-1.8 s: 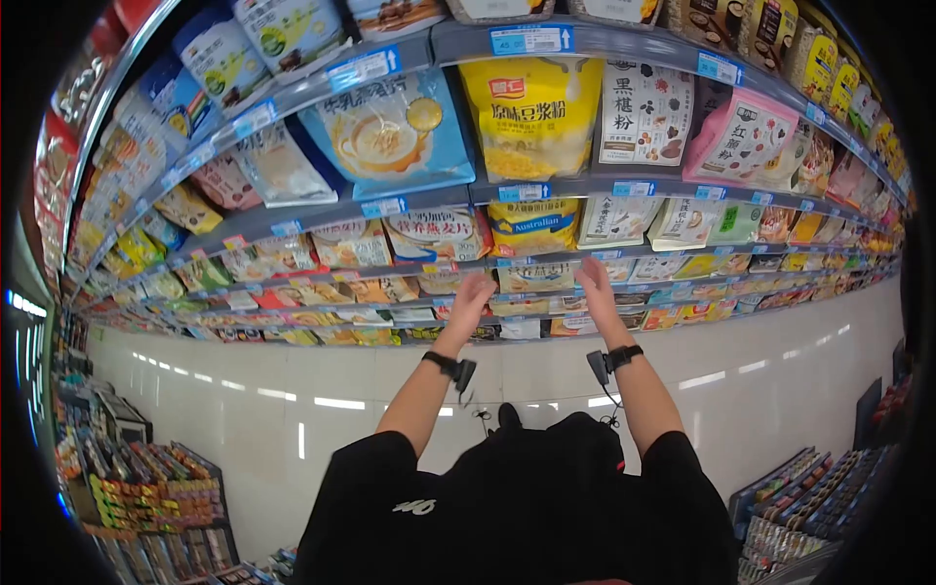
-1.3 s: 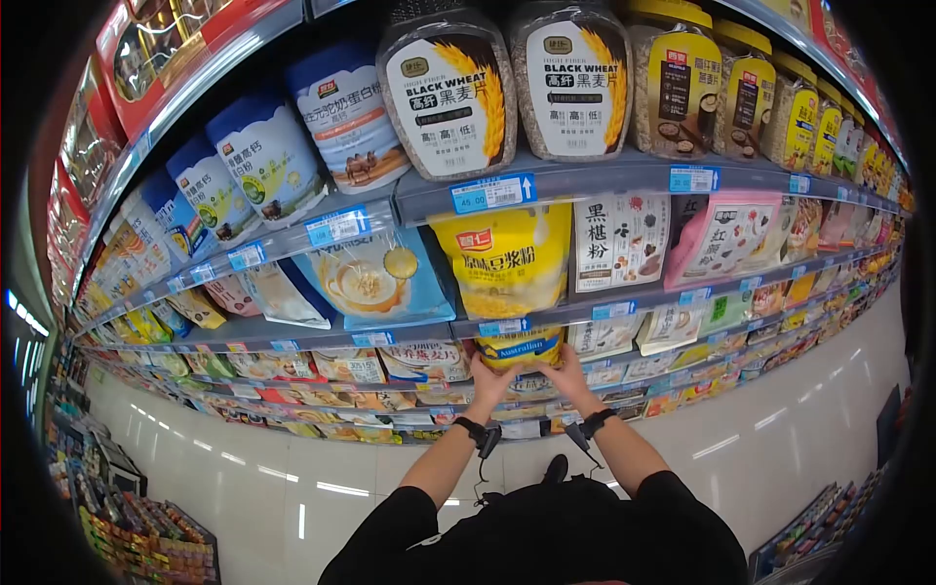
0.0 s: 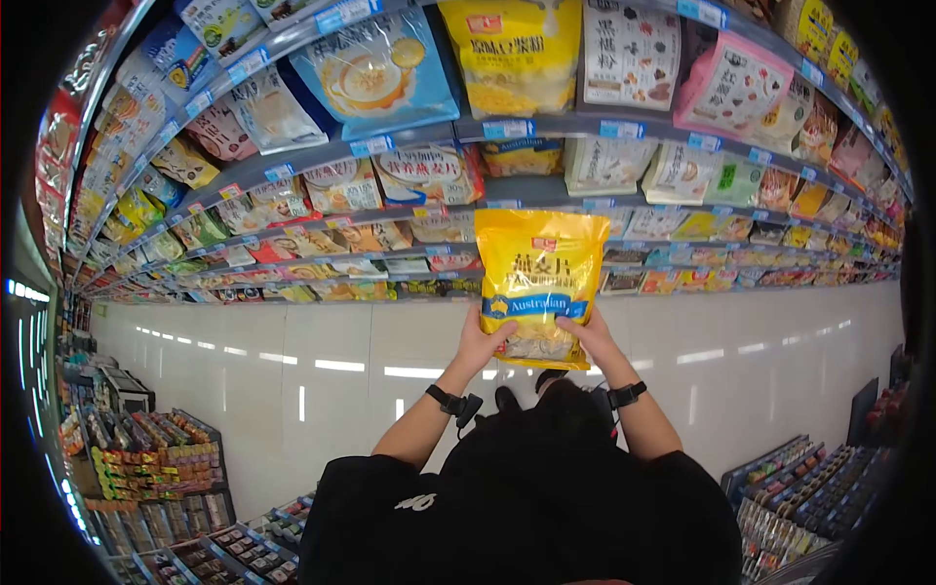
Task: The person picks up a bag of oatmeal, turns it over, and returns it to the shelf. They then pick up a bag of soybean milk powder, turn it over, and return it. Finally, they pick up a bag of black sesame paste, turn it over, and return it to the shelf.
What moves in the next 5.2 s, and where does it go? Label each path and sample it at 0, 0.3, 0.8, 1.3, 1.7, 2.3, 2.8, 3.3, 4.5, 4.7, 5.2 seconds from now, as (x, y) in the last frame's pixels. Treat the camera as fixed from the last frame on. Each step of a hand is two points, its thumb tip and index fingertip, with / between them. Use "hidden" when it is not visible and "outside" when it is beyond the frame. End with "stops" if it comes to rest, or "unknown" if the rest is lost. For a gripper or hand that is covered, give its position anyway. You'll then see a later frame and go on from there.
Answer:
yellow oatmeal bag with blue banner: (538, 288) (553, 312) (616, 312) (614, 290) (649, 298) (623, 306) (581, 293) (544, 311) (536, 251) (541, 259) (541, 289)
left hand: (513, 323)/(496, 311) (523, 340)/(518, 329) (590, 338)/(580, 327) (619, 334)/(591, 314) (686, 349)/(681, 317) (615, 335)/(603, 319) (556, 314)/(549, 301) (522, 318)/(522, 311) (486, 279)/(484, 247) (493, 284)/(494, 252) (506, 310)/(508, 287)
right hand: (560, 318)/(571, 296) (585, 334)/(583, 316) (649, 327)/(645, 314) (666, 319)/(667, 285) (677, 307)/(636, 300) (673, 306)/(644, 306) (612, 317)/(604, 300) (572, 310)/(565, 314) (586, 278)/(577, 270) (590, 283)/(581, 276) (568, 306)/(563, 294)

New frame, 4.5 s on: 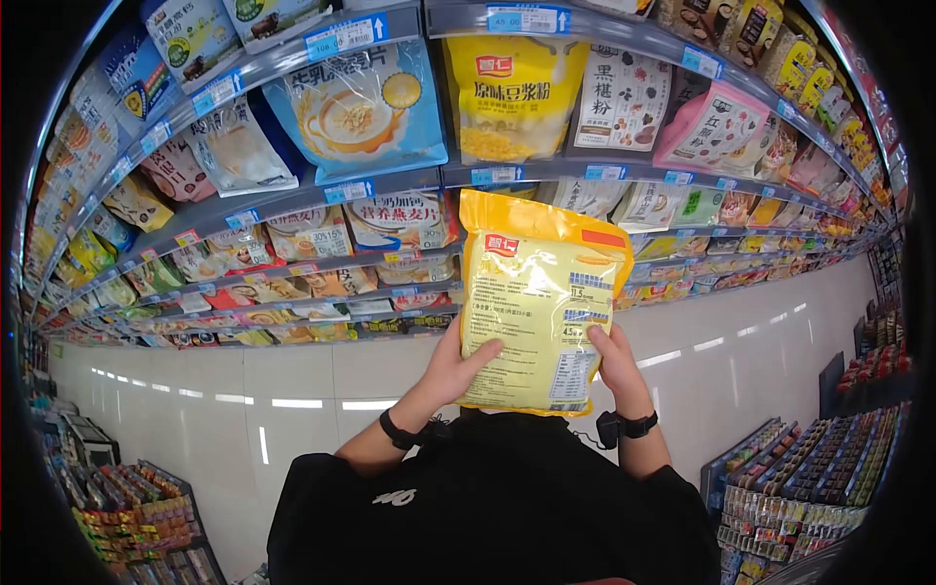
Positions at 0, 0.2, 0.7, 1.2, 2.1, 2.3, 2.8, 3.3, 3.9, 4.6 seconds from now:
yellow oatmeal bag with blue banner: (537, 304) (543, 312) (538, 337) (535, 313) (543, 318) (470, 366) (491, 399) (499, 371) (536, 373) (570, 390)
left hand: (499, 342)/(489, 307) (505, 346)/(499, 311) (507, 362)/(505, 338) (509, 352)/(504, 325) (498, 351)/(505, 316) (473, 364)/(483, 355) (482, 389)/(482, 358) (460, 377)/(454, 344) (508, 381)/(501, 339) (521, 448)/(516, 450)
right hand: (589, 328)/(576, 319) (593, 332)/(579, 324) (568, 353)/(558, 339) (556, 347)/(559, 324) (585, 343)/(605, 314) (539, 387)/(555, 333) (507, 402)/(509, 372) (530, 389)/(532, 349) (545, 402)/(564, 355) (630, 384)/(674, 325)

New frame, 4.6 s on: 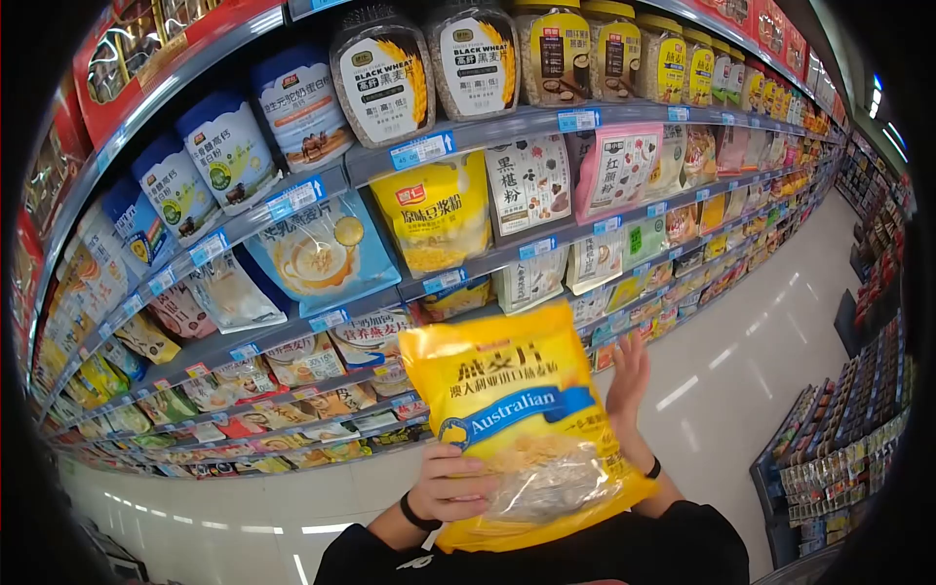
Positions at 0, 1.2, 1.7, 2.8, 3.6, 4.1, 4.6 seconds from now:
yellow oatmeal bag with blue banner: (519, 431) (615, 377) (583, 374) (453, 297) (468, 304) stops
left hand: (493, 487)/(484, 486) (591, 428)/(571, 391) (569, 396)/(548, 391) (449, 303)/(431, 294) (479, 340)/(480, 331) (491, 353)/(492, 328) (562, 407)/(555, 404)
right hand: (579, 414)/(604, 354) (638, 418)/(626, 393) (603, 384)/(600, 372) (475, 284)/(481, 274) (485, 324)/(495, 317) (540, 367)/(539, 357) (702, 464)/(699, 465)

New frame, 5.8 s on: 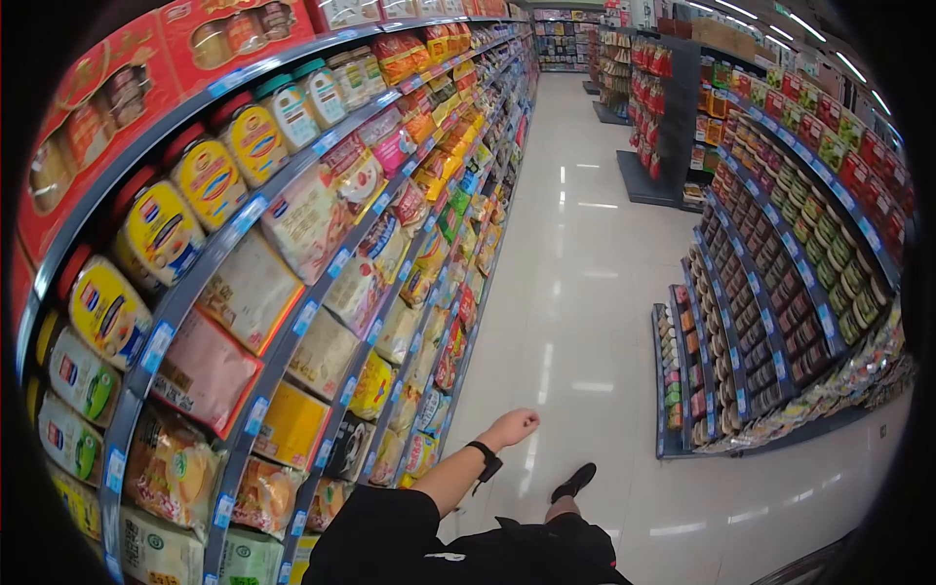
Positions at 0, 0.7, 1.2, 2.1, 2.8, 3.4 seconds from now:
yellow and black soybean milk powder bag: (442, 98) (442, 98) (442, 98) (442, 98) (437, 94) (489, 132)
left hand: (534, 427)/(533, 425) (470, 435)/(458, 442) (537, 244)/(534, 247) (462, 115)/(450, 117) (443, 91)/(442, 94) (501, 140)/(499, 140)
right hand: (617, 562)/(617, 562) (666, 345)/(665, 350) (636, 246)/(636, 247) (491, 92)/(481, 97) (446, 98)/(441, 102) (498, 125)/(491, 130)

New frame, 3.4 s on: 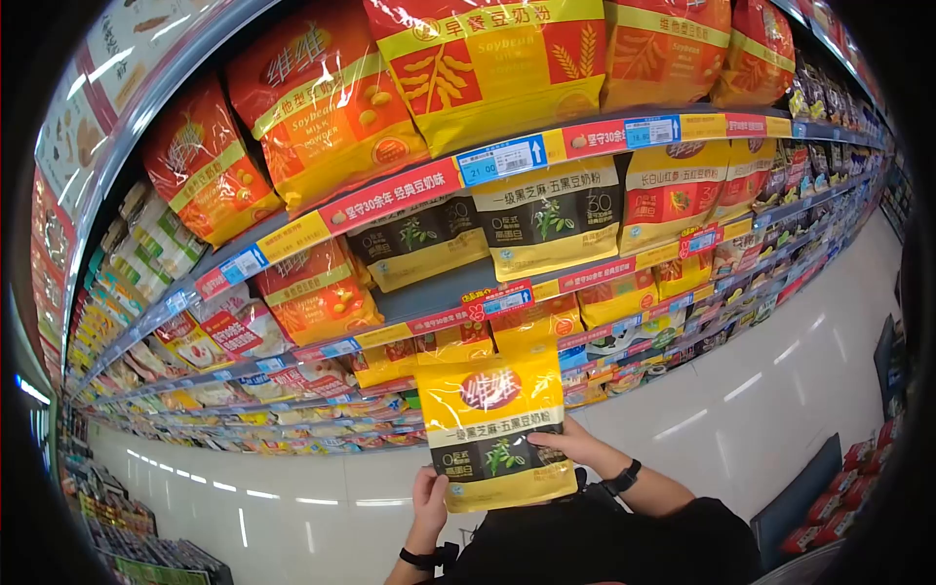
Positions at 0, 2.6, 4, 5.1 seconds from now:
yellow and black soybean milk powder bag: (494, 424) hidden (552, 478) (509, 552)
right hand: (530, 437)/(524, 417) outside (602, 503)/(603, 472) outside/(560, 568)

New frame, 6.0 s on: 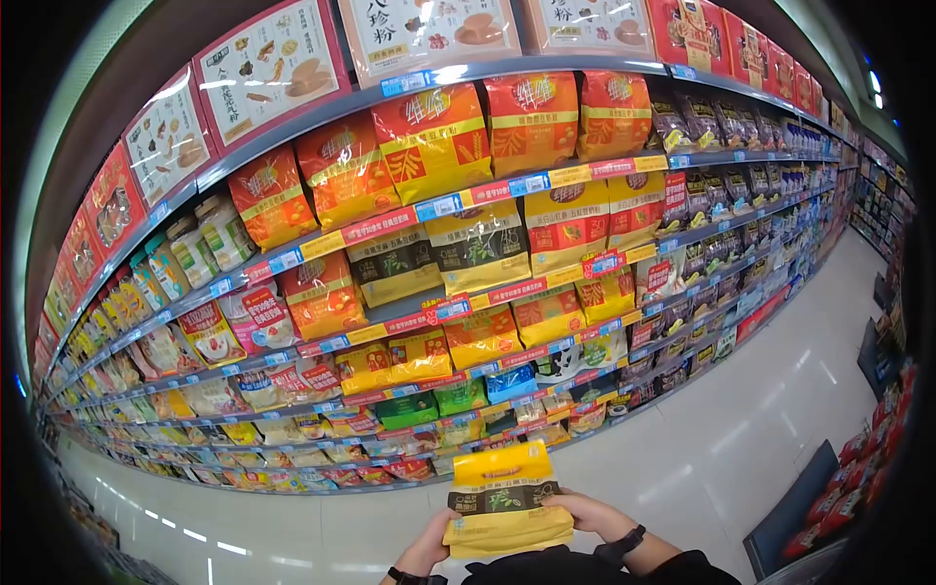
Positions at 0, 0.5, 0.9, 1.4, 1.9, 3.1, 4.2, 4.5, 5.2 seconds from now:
yellow and black soybean milk powder bag: (505, 499) (502, 473) (509, 457) (554, 461) (550, 464) (492, 484) (514, 522) (536, 527) (510, 491)
left hand: (459, 513)/(477, 512) (480, 518)/(472, 494) (524, 506)/(502, 474) (500, 507)/(476, 482) (511, 511)/(504, 493) (488, 495)/(512, 482) (493, 558)/(488, 529) (538, 563)/(529, 533) (468, 533)/(477, 522)
right hand: (540, 501)/(531, 500) (540, 496)/(546, 473) (524, 498)/(525, 466) (604, 489)/(572, 478) (616, 467)/(576, 468) (506, 509)/(503, 474) (544, 514)/(519, 518) (546, 526)/(520, 530) (560, 496)/(555, 485)

